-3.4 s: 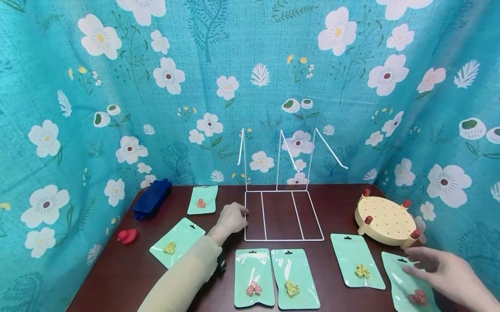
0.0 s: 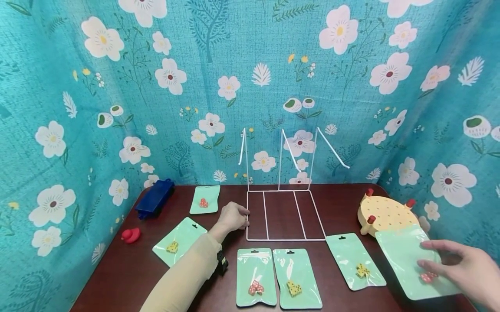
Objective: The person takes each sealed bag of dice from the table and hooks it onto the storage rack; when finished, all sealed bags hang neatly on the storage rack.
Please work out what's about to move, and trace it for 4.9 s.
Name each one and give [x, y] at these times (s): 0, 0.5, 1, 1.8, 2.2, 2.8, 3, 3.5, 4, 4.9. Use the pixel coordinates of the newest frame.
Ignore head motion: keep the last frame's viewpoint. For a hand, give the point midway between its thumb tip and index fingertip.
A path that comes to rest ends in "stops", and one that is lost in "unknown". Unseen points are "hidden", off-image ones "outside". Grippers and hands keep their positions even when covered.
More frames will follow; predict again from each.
green sealed bag of red dice: [416, 263] [391, 234] [374, 210] [355, 194] [348, 193] [335, 184] [332, 180] [326, 167] [321, 158] [316, 150]
right hand: [426, 258] [401, 226] [388, 205] [373, 193] [364, 191] [349, 181] [345, 177] [339, 163] [333, 154] [329, 148]

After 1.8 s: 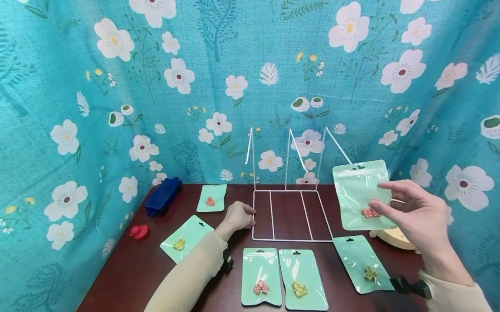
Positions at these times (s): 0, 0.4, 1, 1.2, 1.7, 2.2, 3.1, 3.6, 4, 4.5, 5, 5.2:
green sealed bag of red dice: [364, 196] [356, 195] [343, 185] [340, 180] [334, 167] [329, 158] [324, 150] [321, 146] stops
right hand: [383, 195] [374, 192] [358, 182] [353, 178] [347, 164] [341, 154] [337, 148] [343, 153] [352, 197] [364, 248] [367, 264] [367, 264]

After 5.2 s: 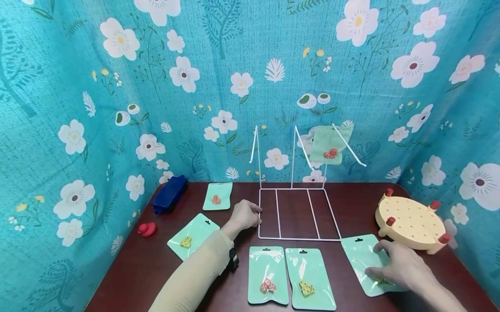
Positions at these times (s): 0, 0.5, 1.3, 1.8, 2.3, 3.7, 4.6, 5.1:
green sealed bag of yellow dice: [372, 264] [374, 268] [376, 261] [376, 249] [379, 231] [367, 197] [357, 187] [352, 182]
right hand: [376, 265] [376, 264] [383, 258] [386, 244] [394, 230] [387, 194] [374, 183] [368, 176]

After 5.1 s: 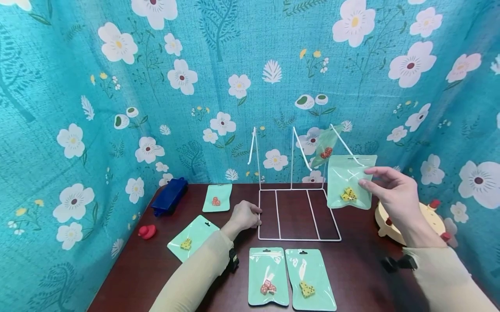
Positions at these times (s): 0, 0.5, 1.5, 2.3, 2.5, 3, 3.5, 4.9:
green sealed bag of yellow dice: [350, 182] [344, 170] [335, 155] [330, 147] stops
right hand: [367, 176] [360, 164] [350, 147] [359, 154] [353, 179] [320, 253] [318, 267] [325, 266]

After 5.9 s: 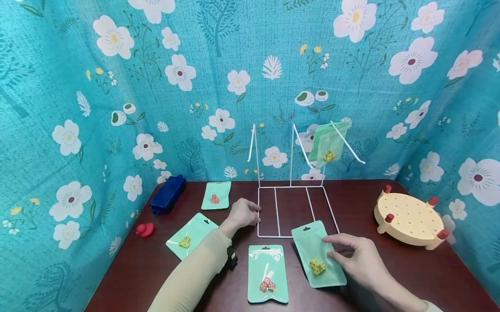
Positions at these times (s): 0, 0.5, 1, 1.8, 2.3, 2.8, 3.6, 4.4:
green sealed bag of yellow dice: [318, 255] [317, 236] [312, 217] [313, 198] [312, 193] [307, 187] [302, 174] [297, 161]
right hand: [328, 249] [331, 233] [332, 217] [338, 195] [334, 189] [329, 183] [321, 170] [316, 157]

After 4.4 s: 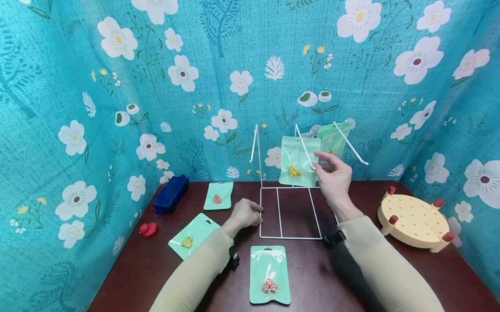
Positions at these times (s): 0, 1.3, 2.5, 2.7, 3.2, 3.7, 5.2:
green sealed bag of yellow dice: [299, 162] [297, 155] [299, 151] stops
green sealed bag of red dice: [270, 275] [270, 275] [270, 275] [270, 275] [270, 274] [270, 277] [268, 258]
right hand: [319, 157] [316, 151] [288, 253] [284, 257] [281, 259] [284, 265] [283, 246]

